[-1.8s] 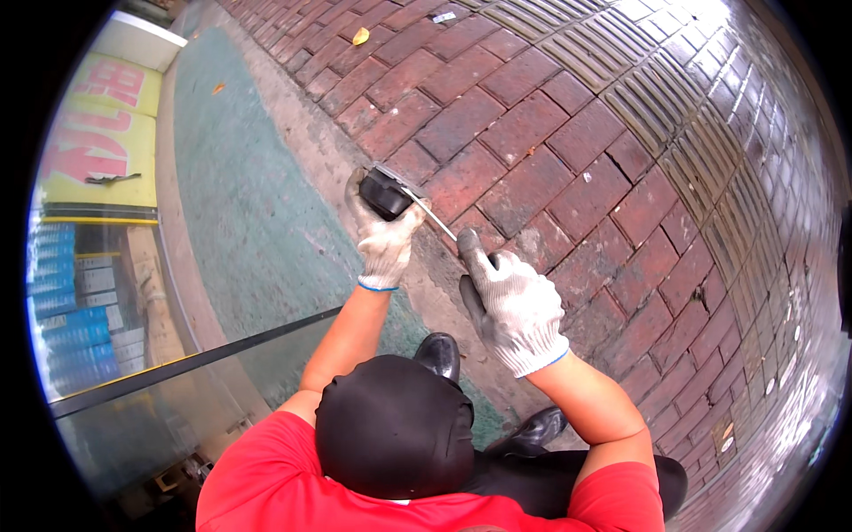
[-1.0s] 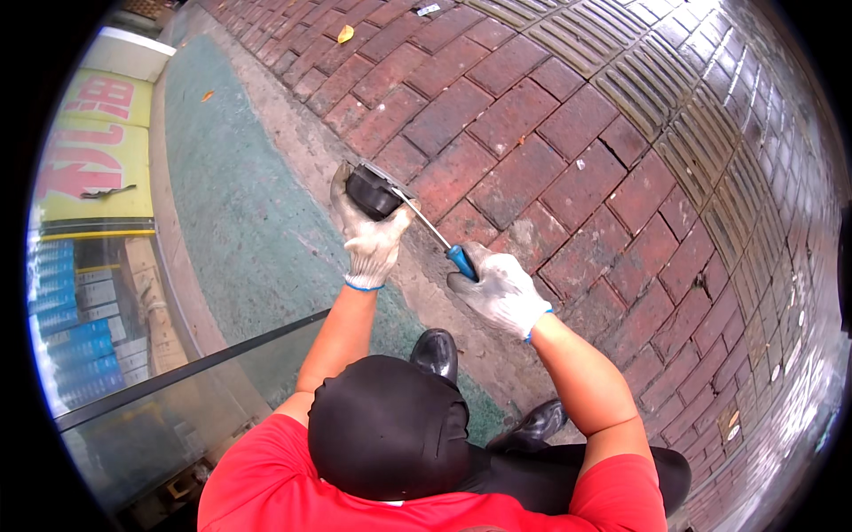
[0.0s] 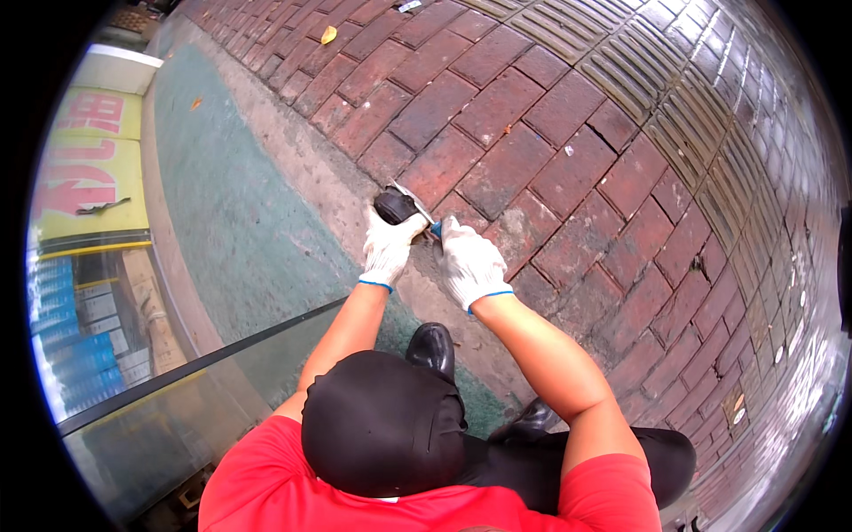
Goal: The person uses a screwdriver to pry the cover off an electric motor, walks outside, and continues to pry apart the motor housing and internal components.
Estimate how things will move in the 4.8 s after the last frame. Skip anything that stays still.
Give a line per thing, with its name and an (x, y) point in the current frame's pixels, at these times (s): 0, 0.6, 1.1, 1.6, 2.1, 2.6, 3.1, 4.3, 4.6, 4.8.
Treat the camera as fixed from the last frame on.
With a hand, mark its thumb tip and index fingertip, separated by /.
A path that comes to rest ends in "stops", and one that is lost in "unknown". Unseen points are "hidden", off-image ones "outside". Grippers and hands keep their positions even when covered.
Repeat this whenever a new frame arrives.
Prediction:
black electric motor housing: (395, 207) (374, 195) (374, 193) (376, 196) (378, 195) (378, 198) (394, 201) (406, 224) stops
blue-handled screwdriver: (431, 223) (436, 237) (437, 234) (432, 239) (439, 234) (433, 241) (438, 241) (439, 260) stops
left hand: (417, 218)/(377, 193) (406, 205)/(356, 176) (408, 200)/(353, 176) (405, 205)/(362, 177) (408, 205)/(356, 177) (400, 209)/(363, 180) (417, 214)/(382, 185) (433, 237)/(392, 213) (433, 232)/(393, 211) (431, 230)/(390, 211)
right hand: (448, 243)/(456, 230) (444, 265)/(446, 260) (444, 257)/(454, 225) (434, 268)/(443, 270) (448, 256)/(456, 250) (435, 271)/(448, 270) (439, 271)/(451, 261) (435, 282)/(448, 285) (440, 279)/(447, 278) (436, 276)/(445, 273)

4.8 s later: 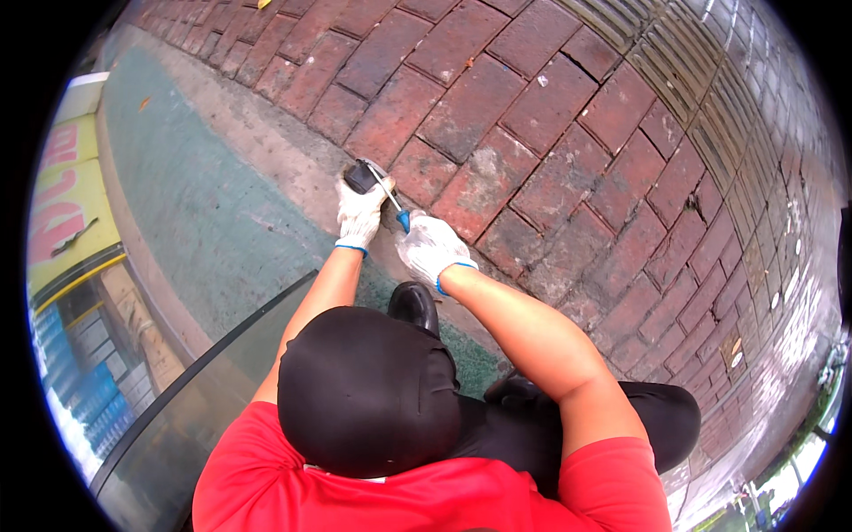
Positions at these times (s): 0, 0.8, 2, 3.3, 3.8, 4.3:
right hand: (401, 235)/(412, 229) (396, 231)/(407, 231) (412, 224)/(429, 224) (402, 230)/(418, 231) (393, 238)/(409, 242) (388, 237)/(392, 246)

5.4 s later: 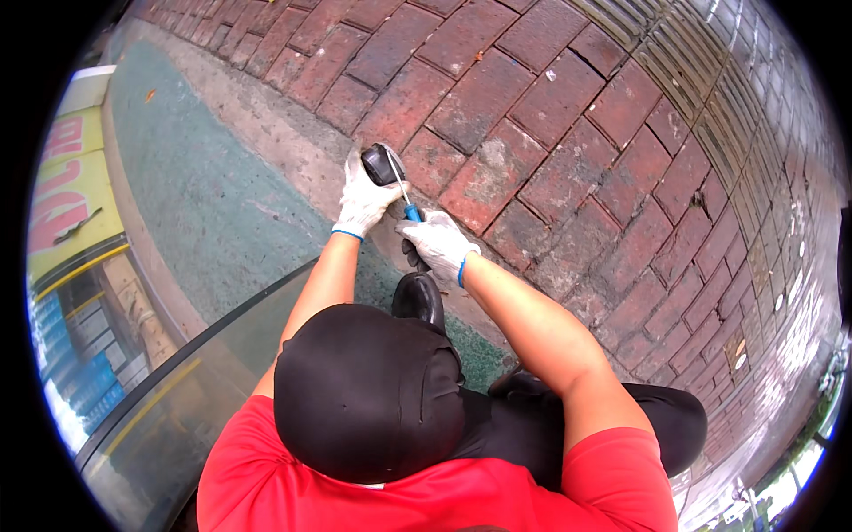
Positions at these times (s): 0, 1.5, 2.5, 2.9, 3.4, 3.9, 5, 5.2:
black electric motor housing: (381, 165) (380, 167) (380, 161) (378, 162) (367, 161) (368, 165) (360, 143) (363, 105)
blue-handled screwdriver: (407, 203) (407, 200) (385, 185) (446, 138) (415, 171) (420, 173) (479, 123) (505, 107)
left hand: (406, 188)/(359, 144) (403, 191)/(361, 143) (405, 176)/(353, 146) (350, 138)/(365, 144) (329, 144)/(356, 146) (343, 142)/(344, 148) (336, 131)/(334, 119) (388, 118)/(347, 78)
right hand: (397, 225)/(405, 234) (399, 214)/(401, 226) (376, 200)/(378, 215) (447, 171)/(455, 151) (437, 201)/(438, 170) (439, 205)/(450, 181) (481, 145)/(488, 135) (505, 130)/(512, 120)

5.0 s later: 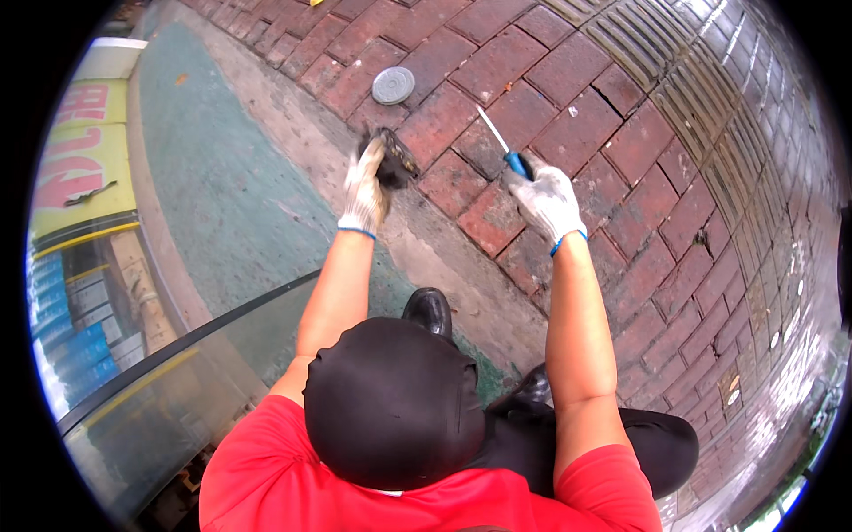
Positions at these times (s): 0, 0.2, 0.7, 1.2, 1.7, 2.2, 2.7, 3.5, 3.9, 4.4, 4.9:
black electric motor housing: (393, 157) (401, 121) (425, 140) (426, 133) (407, 170) (404, 170) (413, 177) (424, 198) stops
blue-handled screwdriver: (507, 152) (533, 139) (533, 140) (528, 133) (507, 130) (455, 169) (514, 151) (534, 215) (528, 221) (530, 220) (531, 214)
black and brass motor brush plate: hidden hidden hidden hidden (408, 164) (405, 164) (414, 173) (424, 196) stops
left hand: (373, 142)/(369, 131) (423, 137)/(389, 93) (439, 160)/(420, 118) (444, 153)/(416, 108) (359, 151)/(410, 136) (350, 150)/(405, 132) (368, 154)/(416, 145) (378, 169)/(420, 160) (375, 170)/(423, 161) (374, 169)/(433, 158) (374, 167)/(430, 155)
right hand: (508, 172)/(514, 163) (531, 161)/(537, 152) (535, 159)/(533, 151) (529, 154)/(527, 143) (508, 153)/(512, 140) (444, 202)/(458, 174) (525, 188)/(540, 167) (545, 247)/(555, 233) (539, 250)/(548, 237) (541, 253)/(549, 240) (555, 244)/(548, 207)

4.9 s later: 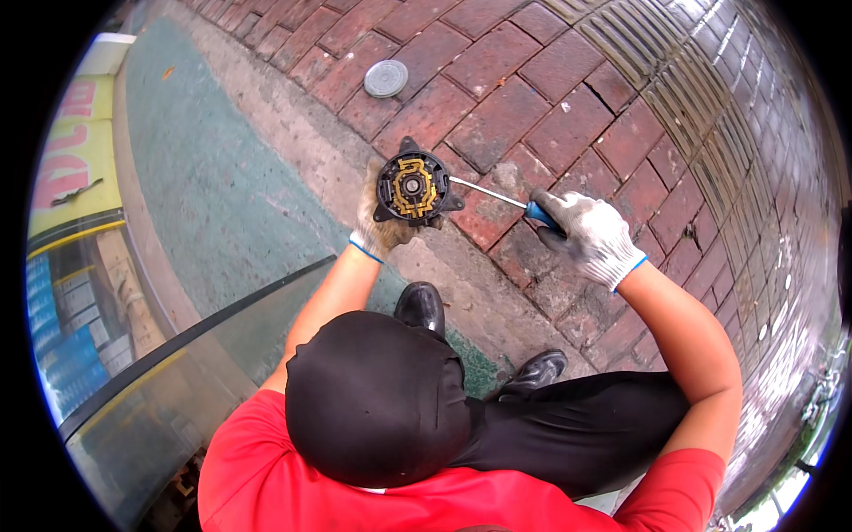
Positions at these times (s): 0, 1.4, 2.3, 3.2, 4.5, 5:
black electric motor housing: (413, 188) (423, 196) (422, 178) (415, 171) (423, 184) (425, 174)
blue-handled screwdriver: (524, 206) (528, 212) (524, 214) (492, 215) (491, 219) (473, 224)
black and brass motor brush plate: (413, 185) (424, 192) (424, 163) (419, 154) (430, 172) (429, 156)
left hand: (365, 160)/(422, 148) (376, 162)/(426, 161) (368, 160)/(428, 154) (376, 149)/(405, 149) (388, 159)/(416, 158) (402, 155)/(400, 149)
right hand: (549, 236)/(541, 199) (553, 236)/(551, 206) (549, 242)/(544, 212) (502, 242)/(509, 225) (502, 237)/(507, 231) (469, 248)/(471, 261)

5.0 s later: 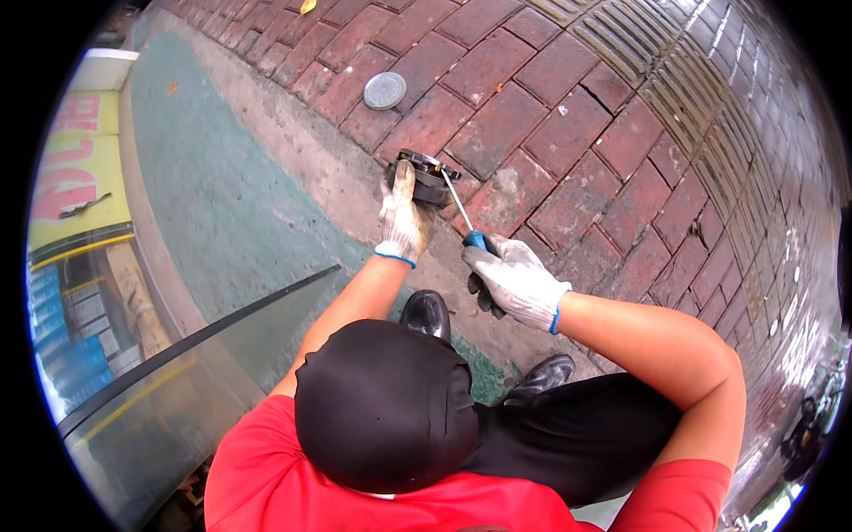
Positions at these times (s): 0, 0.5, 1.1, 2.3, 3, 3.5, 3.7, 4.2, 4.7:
black electric motor housing: (425, 184) (408, 193) (425, 153) (438, 183) (412, 196) (390, 179) (398, 176) (440, 174) (422, 204)
blue-handled screwdriver: (471, 230) (502, 213) (545, 177) (558, 161) (561, 195) (516, 215) (526, 202) (539, 199) (540, 201)
black and brass motor brush plate: (429, 165) (492, 163) (528, 174) (528, 174) (528, 175) (408, 268) stops
left hand: (401, 165)/(399, 160) (368, 180)/(407, 170) (445, 172)/(428, 125) (443, 205)/(442, 170) (430, 191)/(409, 161) (345, 165)/(392, 149) (396, 160)/(393, 143) (453, 200)/(452, 161) (388, 181)/(419, 172)
right hand: (468, 254)/(471, 268) (502, 235)/(507, 250) (542, 196)/(539, 202) (557, 176)/(554, 189) (573, 215)/(580, 212) (530, 230)/(534, 225) (536, 217)/(542, 213) (549, 217)/(551, 208) (548, 216)/(554, 213)

